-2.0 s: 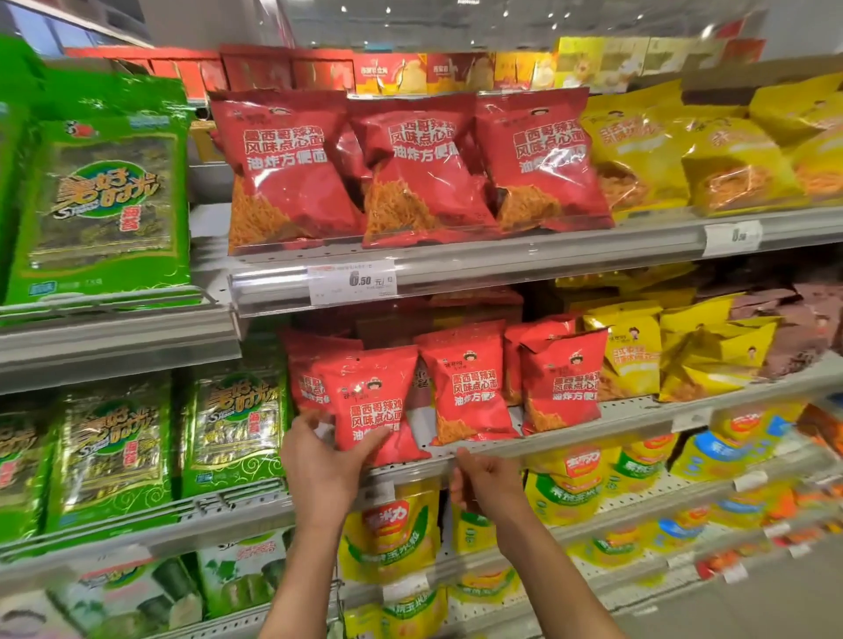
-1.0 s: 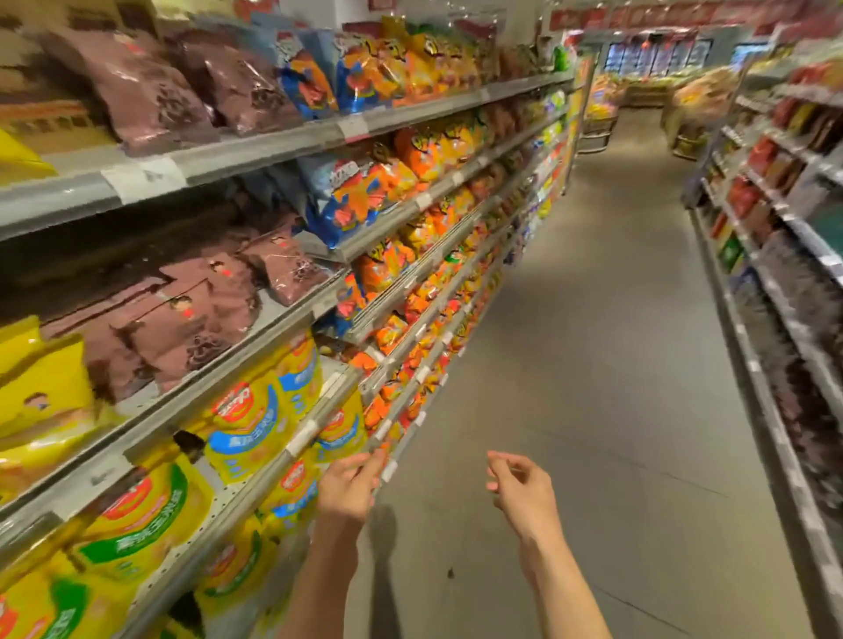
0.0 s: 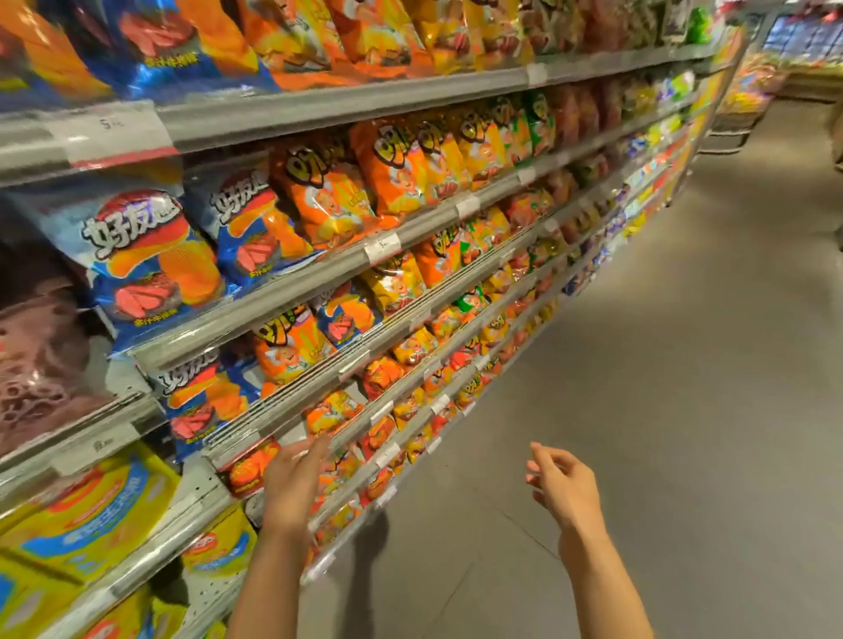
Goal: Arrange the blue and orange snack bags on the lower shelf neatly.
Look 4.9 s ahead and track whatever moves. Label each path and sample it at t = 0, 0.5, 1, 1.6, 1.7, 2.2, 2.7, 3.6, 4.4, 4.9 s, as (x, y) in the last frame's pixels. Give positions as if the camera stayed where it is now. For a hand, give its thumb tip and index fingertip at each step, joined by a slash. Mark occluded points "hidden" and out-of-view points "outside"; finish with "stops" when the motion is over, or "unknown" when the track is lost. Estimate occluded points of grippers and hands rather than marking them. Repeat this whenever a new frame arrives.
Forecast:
blue steak-flavor chip bag: (346, 314) (346, 314) (346, 314) (341, 319) (340, 325) (341, 319) (358, 326) (434, 305) (352, 343) (291, 350)
orange potato stick bag: (290, 343) (290, 343) (290, 343) (297, 344) (296, 343) (296, 338) (294, 338) (351, 307) (358, 307) (358, 307)
left hand: (328, 433)/(326, 438) (330, 408)/(327, 421) (311, 358)/(282, 362) (307, 348)/(283, 349) (308, 349)/(287, 349) (301, 337)/(287, 340) (301, 327)/(278, 352) (362, 298)/(340, 307) (304, 373)/(299, 370) (303, 392)/(272, 378)
right hand: (531, 447)/(525, 457) (446, 363)/(449, 365) (371, 321)/(377, 311) (339, 325)/(330, 305) (337, 329)/(333, 315) (332, 317)/(342, 301) (361, 327)/(355, 309) (440, 322)/(436, 308) (363, 353)/(352, 338) (287, 351)/(296, 326)

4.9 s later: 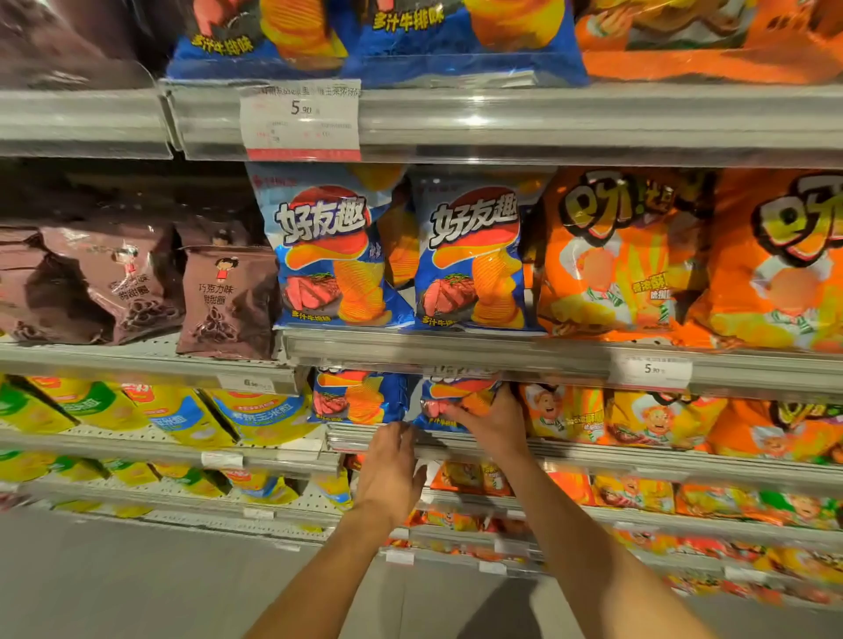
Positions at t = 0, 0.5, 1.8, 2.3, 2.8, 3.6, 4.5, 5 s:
blue steak-flavor chip bag: (457, 399) (453, 400) (437, 405) stops
yellow potato stick bag: (659, 419) (659, 419) (674, 421) (657, 419) (675, 417) (775, 426) (782, 432) (782, 432)
orange potato stick bag with purple label: (771, 430) (771, 430) (780, 431) (768, 428) (788, 442) outside (673, 447) (650, 418)
left hand: (425, 459)/(414, 418) (427, 463)/(415, 429) (700, 429)/(650, 382) (681, 425)/(633, 399) (699, 419)/(651, 399) (771, 430)/(756, 419) (599, 509)/(585, 462) (605, 479)/(586, 437)
right hand: (440, 406)/(480, 379) (440, 416)/(482, 389) (784, 437)/(796, 408) (764, 433)/(786, 397) (801, 445)/(798, 408) outside (678, 458)/(679, 419) (651, 407)/(662, 381)

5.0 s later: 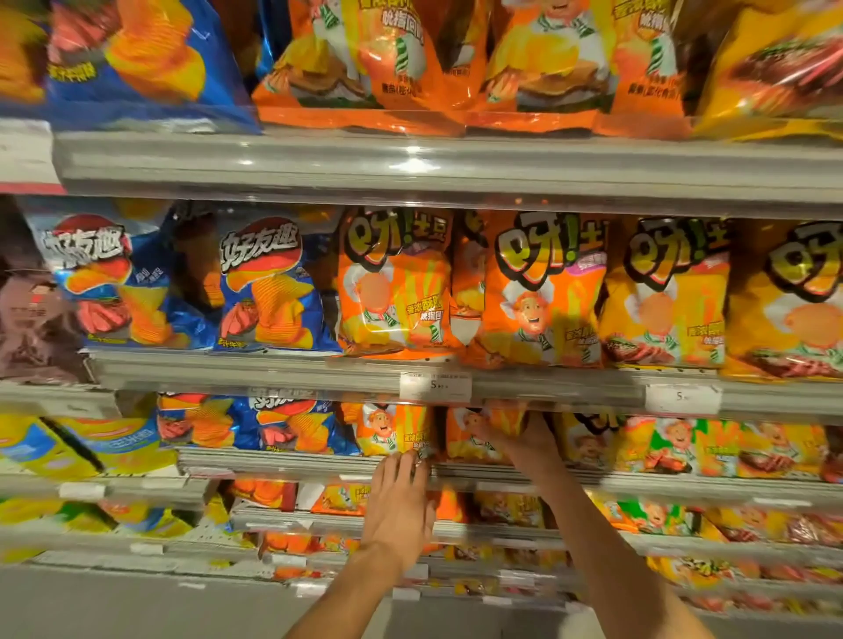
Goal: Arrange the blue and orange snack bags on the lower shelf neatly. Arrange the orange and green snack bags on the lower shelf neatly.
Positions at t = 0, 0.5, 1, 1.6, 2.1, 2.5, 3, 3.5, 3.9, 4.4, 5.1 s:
green potato stick bag: (678, 445) (678, 445) (678, 445) (678, 445) (701, 446) (689, 448) (702, 446) (798, 451) (800, 452) stops
yellow potato stick bag: (780, 449) (780, 449) (780, 449) (780, 449) (777, 451) (759, 454) (820, 457) outside outside (792, 489) (672, 445)
left hand: (429, 493)/(422, 452) (436, 495)/(424, 453) (513, 511)/(492, 481) (730, 464)/(679, 436) (723, 446)/(696, 424) (712, 449)/(670, 420) (718, 446)/(670, 432) (811, 446)/(745, 447) (812, 458)/(752, 437) (686, 501)/(661, 471) (667, 509)/(652, 462)
right hand: (471, 421)/(500, 397) (475, 430)/(503, 420) (568, 486)/(568, 467) (817, 470)/(824, 461) (778, 440)/(773, 415) (762, 442)/(771, 421) (831, 447)/outside outside outside (838, 506)/(806, 483) (680, 436)/(704, 411)

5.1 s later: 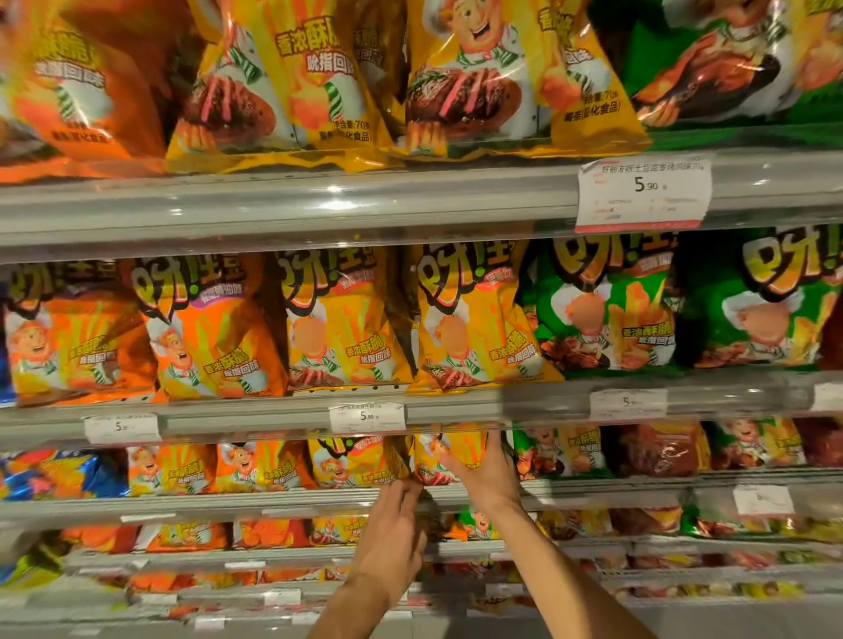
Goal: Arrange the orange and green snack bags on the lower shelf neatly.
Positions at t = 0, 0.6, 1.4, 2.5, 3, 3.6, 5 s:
red Lay's chip bag: (663, 448) (663, 448) (680, 444) (665, 439) (747, 438) (760, 438) (759, 443)
green potato stick bag: (755, 443) (755, 443) (755, 443) (751, 441) outside outside (642, 447)
left hand: (419, 524)/(419, 475) (452, 511)/(440, 483) (689, 450)/(643, 426) (670, 433)/(639, 426) (763, 440)/(701, 415) (776, 458)/(704, 431) (628, 511)/(598, 465)
right hand: (436, 447)/(486, 416) (495, 484)/(512, 454) (780, 450)/(801, 432) (747, 430)/(755, 406) outside outside (631, 445)/(661, 408)

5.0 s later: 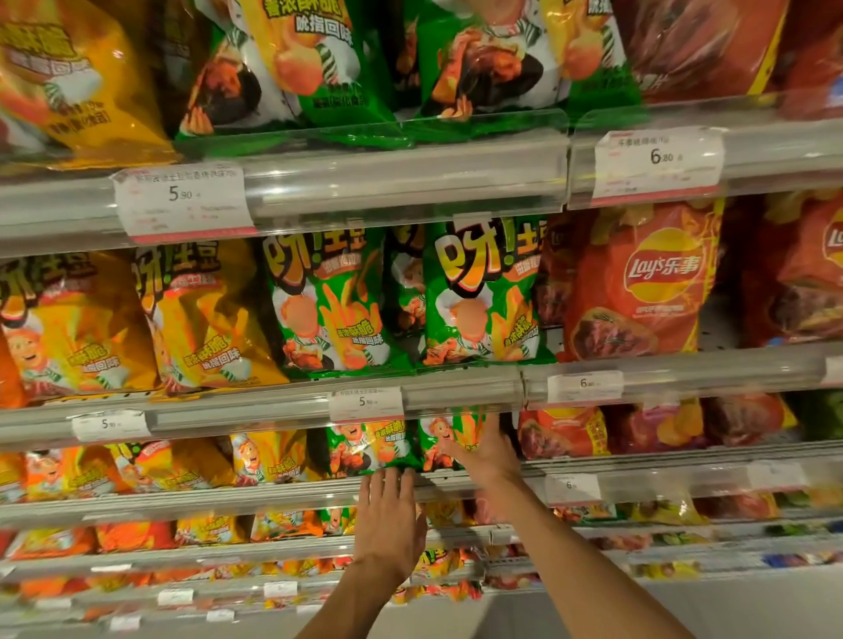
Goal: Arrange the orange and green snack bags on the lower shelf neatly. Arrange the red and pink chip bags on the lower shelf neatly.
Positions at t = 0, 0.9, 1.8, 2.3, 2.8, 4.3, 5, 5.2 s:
pink Lay's chip bag: (663, 426) (663, 426) (664, 423) (664, 422) (711, 415) (788, 416) stops
red Lay's chip bag: (751, 418) (751, 418) (733, 421) (736, 420) (829, 419) (688, 423) (636, 423) (639, 423)
left hand: (425, 504)/(407, 459) (579, 468)/(562, 451) (666, 430)/(636, 410) (662, 429)/(631, 412) (712, 410)/(654, 392) (639, 482)/(614, 443) (644, 474)/(618, 444) (647, 471)/(616, 448)
right hand: (438, 438)/(485, 400) (651, 458)/(653, 452) (731, 413)/(722, 394) (735, 409)/(749, 397) (828, 417)/outside (690, 412)/(708, 394) (633, 428)/(655, 407) (654, 438)/(668, 412)

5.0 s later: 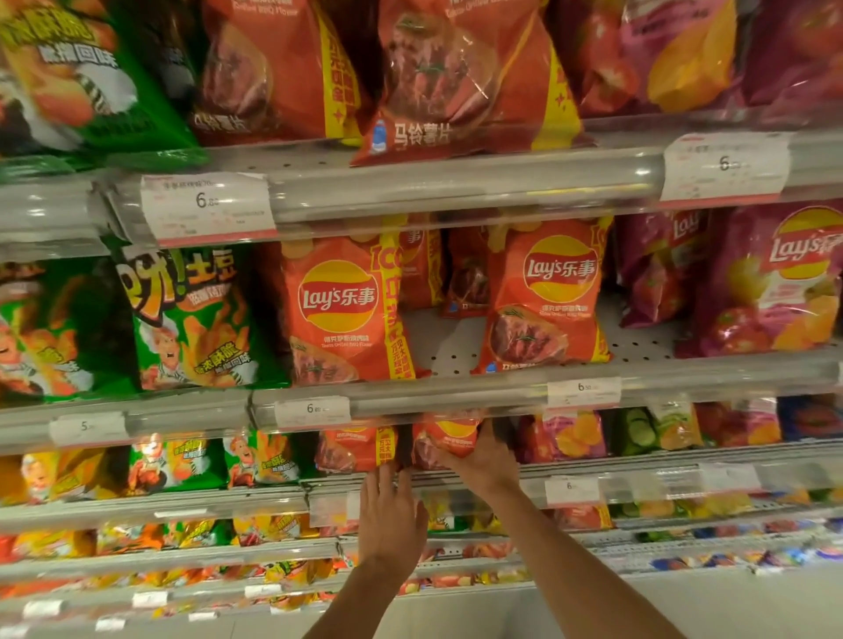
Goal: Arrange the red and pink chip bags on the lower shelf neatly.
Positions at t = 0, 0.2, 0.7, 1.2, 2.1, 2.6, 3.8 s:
green cucumber Lay's chip bag: (657, 428) (657, 428) (657, 428) (670, 424) (636, 429) (637, 426) hidden
pink Lay's chip bag: (739, 422) (739, 422) (739, 422) (739, 422) (716, 424) (753, 426) (802, 453)
left hand: (425, 492)/(412, 461) (431, 489)/(413, 464) (567, 470)/(563, 453) (692, 432)/(635, 411) (652, 424)/(596, 406) (652, 425)/(595, 411) (703, 432)/(676, 417)
right hand: (426, 446)/(470, 423) (441, 456)/(478, 427) (632, 453)/(630, 450) (750, 438)/(779, 411) (705, 412)/(724, 400) (742, 422)/(769, 397) (806, 480)/(817, 437)

